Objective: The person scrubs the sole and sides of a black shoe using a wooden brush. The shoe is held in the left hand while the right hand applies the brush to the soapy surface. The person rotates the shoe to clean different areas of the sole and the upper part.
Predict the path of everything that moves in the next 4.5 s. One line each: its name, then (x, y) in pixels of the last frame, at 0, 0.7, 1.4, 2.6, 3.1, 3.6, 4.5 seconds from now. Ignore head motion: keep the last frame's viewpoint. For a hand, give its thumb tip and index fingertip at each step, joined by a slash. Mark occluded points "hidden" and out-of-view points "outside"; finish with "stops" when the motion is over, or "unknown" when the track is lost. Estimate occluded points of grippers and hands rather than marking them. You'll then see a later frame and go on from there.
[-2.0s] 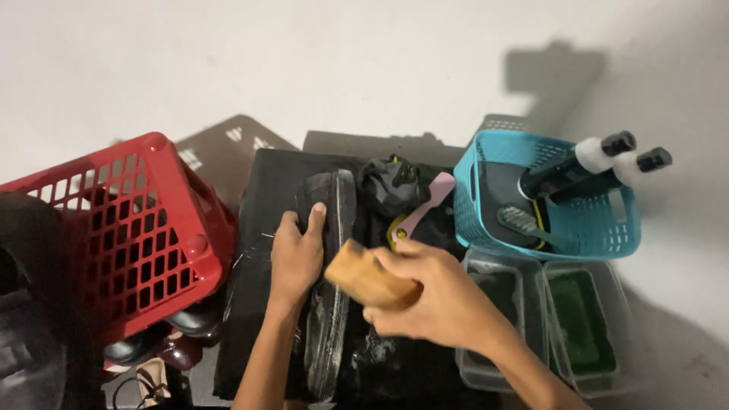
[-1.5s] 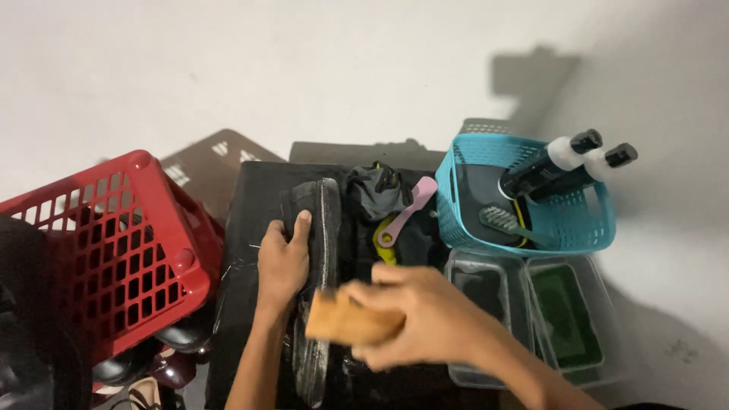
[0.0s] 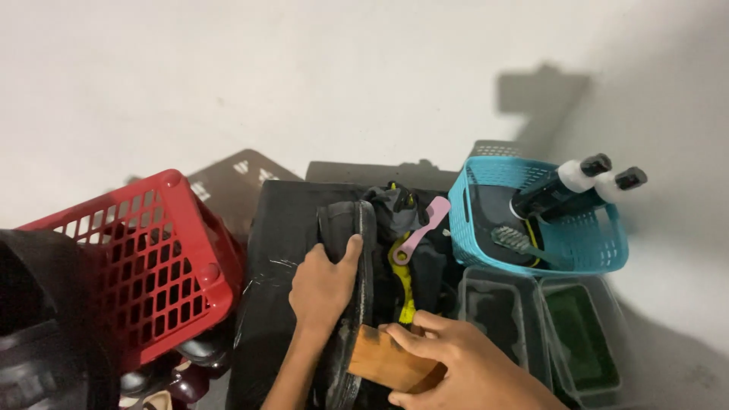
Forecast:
wooden scrub brush: (394, 361) (399, 365) (403, 352) (403, 345) (379, 367) (401, 293) (432, 258)
left hand: (357, 237)/(338, 271) (360, 238)/(346, 282) (367, 230)/(362, 273) (350, 246)/(352, 285) (335, 235)/(323, 271) (345, 239)/(341, 283) (369, 257)/(351, 295)
right hand: (395, 393)/(380, 323) (402, 396)/(385, 330) (402, 376)/(392, 316) (405, 377)/(390, 308) (387, 400)/(376, 329) (403, 321)/(398, 274) (440, 293)/(431, 244)

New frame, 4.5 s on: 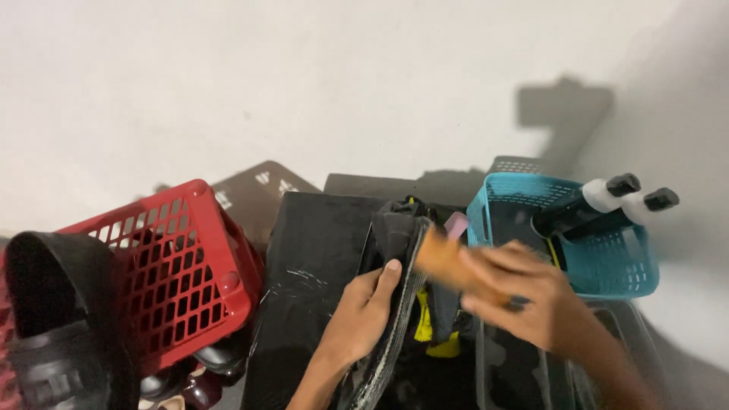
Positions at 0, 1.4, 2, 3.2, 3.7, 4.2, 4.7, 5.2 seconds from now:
black loafer shoe: (390, 317) (397, 314) (401, 314) (374, 297) (375, 298) (377, 301) (374, 302) (376, 307)
wooden scrub brush: (461, 269) (470, 287) (475, 259) (641, 352) (614, 351) (625, 356) outside (442, 394)
left hand: (398, 265)/(379, 302) (399, 262)/(424, 278) (400, 264)/(399, 271) (352, 235)/(352, 274) (356, 237)/(352, 278) (355, 238)/(349, 279) (345, 233)/(342, 276) (361, 236)/(356, 280)
right hand: (469, 305)/(461, 255) (488, 323)/(471, 279) (479, 293)/(482, 248) (626, 369)/(650, 355) (592, 358)/(622, 363) (611, 377)/(635, 360) outside/(431, 392) outside/(443, 362)

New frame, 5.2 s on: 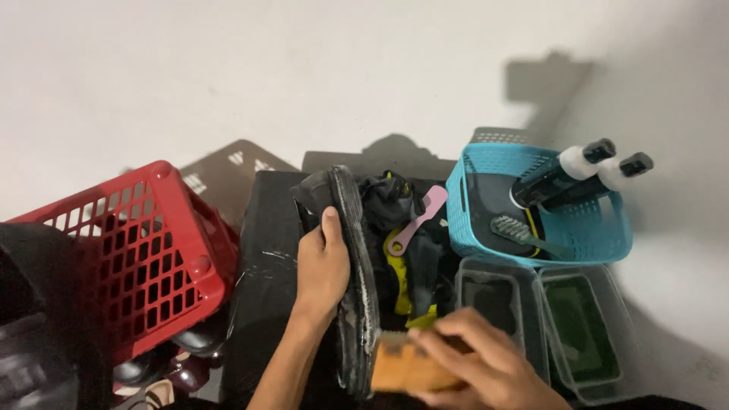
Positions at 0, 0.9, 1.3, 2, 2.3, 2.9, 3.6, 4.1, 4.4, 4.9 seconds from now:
black loafer shoe: (351, 282) (359, 286) (360, 287) (362, 287) (368, 290) (365, 287) (368, 284) (370, 293) (373, 292) (378, 295)
wooden scrub brush: (417, 364) (372, 397) (370, 400) (379, 397) (425, 353) (406, 388) (418, 369) (411, 377) (422, 364) (423, 357)
left hand: (333, 211)/(329, 256) (378, 229)/(360, 259) (375, 225)/(354, 260) (369, 225)/(369, 245) (380, 229)/(380, 251) (375, 226)/(369, 252) (380, 228)/(371, 252) (391, 236)/(392, 249) (393, 238)/(386, 258) (401, 240)/(384, 267)
right hand: (427, 395)/(417, 333) (389, 406)/(388, 390) outside/(370, 395) (405, 398)/(392, 377) (424, 375)/(430, 321) (420, 399)/(416, 368) (419, 401)/(420, 346) (419, 400)/(420, 352) (421, 389)/(425, 336) (419, 386)/(433, 332)

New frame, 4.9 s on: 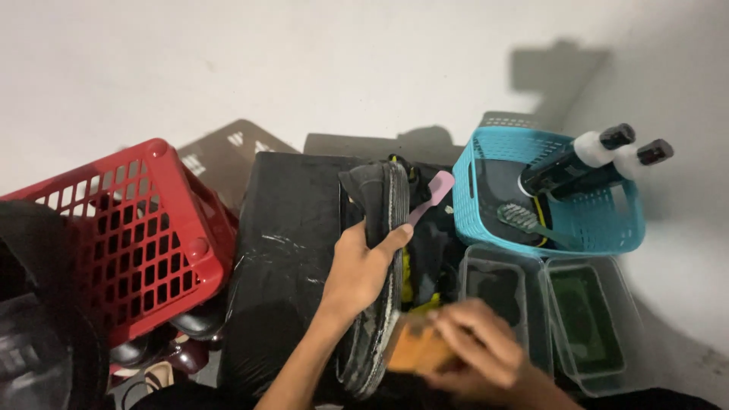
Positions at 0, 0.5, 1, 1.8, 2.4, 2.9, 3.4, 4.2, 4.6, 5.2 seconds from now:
black loafer shoe: (380, 282) (393, 282) (397, 289) (396, 288) (393, 292) (387, 294) (392, 291) (398, 289) (396, 287) (381, 309)
wooden scrub brush: (426, 346) (448, 320) (447, 322) (453, 296) (464, 291) (448, 314) (487, 263) (472, 288) (472, 279) (448, 328)
left hand: (406, 226)/(387, 253) (392, 215)/(380, 261) (404, 223)/(392, 271) (415, 233)/(403, 276) (410, 233)/(390, 271) (416, 242)/(391, 277) (419, 239)/(391, 274) (415, 237)/(392, 272) (406, 238)/(388, 271) (424, 254)/(398, 287)
right hand: (421, 376)/(437, 321) (440, 346)/(461, 294) (428, 351)/(459, 308) (436, 326)/(456, 282) (452, 318)/(451, 304) (437, 345)/(440, 327) (469, 292)/(499, 245) (455, 320)/(468, 278) (457, 307)/(477, 256) (435, 353)/(450, 320)

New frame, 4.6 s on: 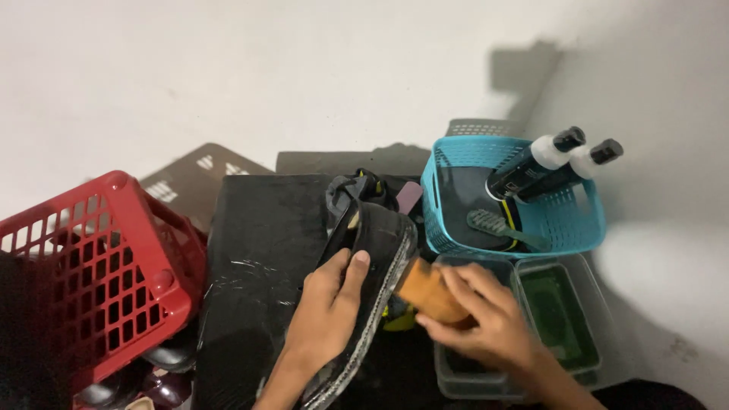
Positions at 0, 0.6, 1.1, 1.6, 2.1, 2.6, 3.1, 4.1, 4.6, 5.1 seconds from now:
black loafer shoe: (358, 307) (341, 332) (270, 325) (345, 327) (340, 314) (343, 322) (351, 325) (376, 337) (371, 330) (357, 311)
wooden scrub brush: (434, 293) (419, 343) (370, 327) (438, 313) (411, 337) (399, 367) (408, 363) (436, 353) (451, 307) (467, 330)
left hand: (366, 257)/(350, 292) (381, 273)/(357, 308) (313, 249)/(315, 269) (360, 263)/(349, 302) (351, 262)/(342, 284) (349, 263)/(323, 305) (362, 274)/(326, 313) (386, 287)/(349, 325) (391, 292)/(352, 328) (359, 267)/(323, 305)
right hand: (422, 322)/(437, 270) (408, 369)/(421, 335) (366, 351)/(382, 314) (429, 334)/(442, 290) (405, 354)/(403, 309) (421, 358)/(415, 344) unknown

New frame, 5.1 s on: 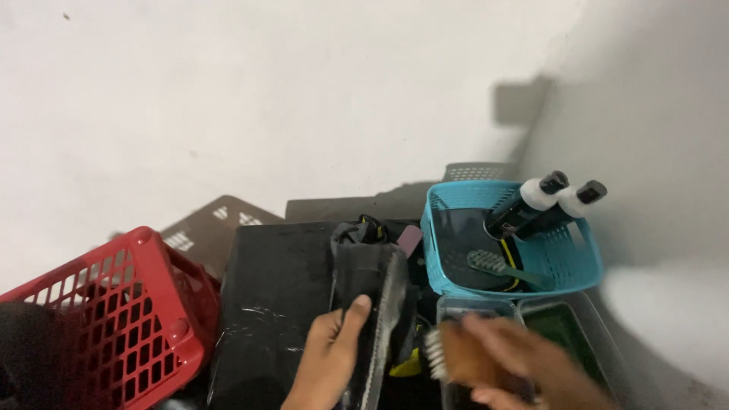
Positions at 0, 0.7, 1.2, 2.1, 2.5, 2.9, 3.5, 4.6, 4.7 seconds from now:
black loafer shoe: (364, 342) (339, 338) (334, 341) (327, 337) (325, 343) (318, 345) (336, 346) (388, 369) (383, 365)
wooden scrub brush: (469, 356) (566, 344) (564, 345) (564, 347) (565, 351) (566, 352) (512, 331) (458, 340) (439, 378)
left hand: (365, 300)/(334, 336) (377, 312)/(360, 331) (362, 304)/(325, 335) (326, 290)/(320, 285) (317, 290)/(282, 290) (317, 309)/(272, 306) (305, 315)/(313, 307) (372, 347)/(356, 338) (368, 345)/(359, 338)
right hand: (476, 389)/(460, 324) (551, 361)/(576, 336) (548, 359)/(575, 340) (549, 356)/(573, 330) (550, 361)/(572, 330) (554, 362)/(572, 330) (523, 371)/(522, 301) (451, 355)/(452, 346) (441, 386)/(438, 368)

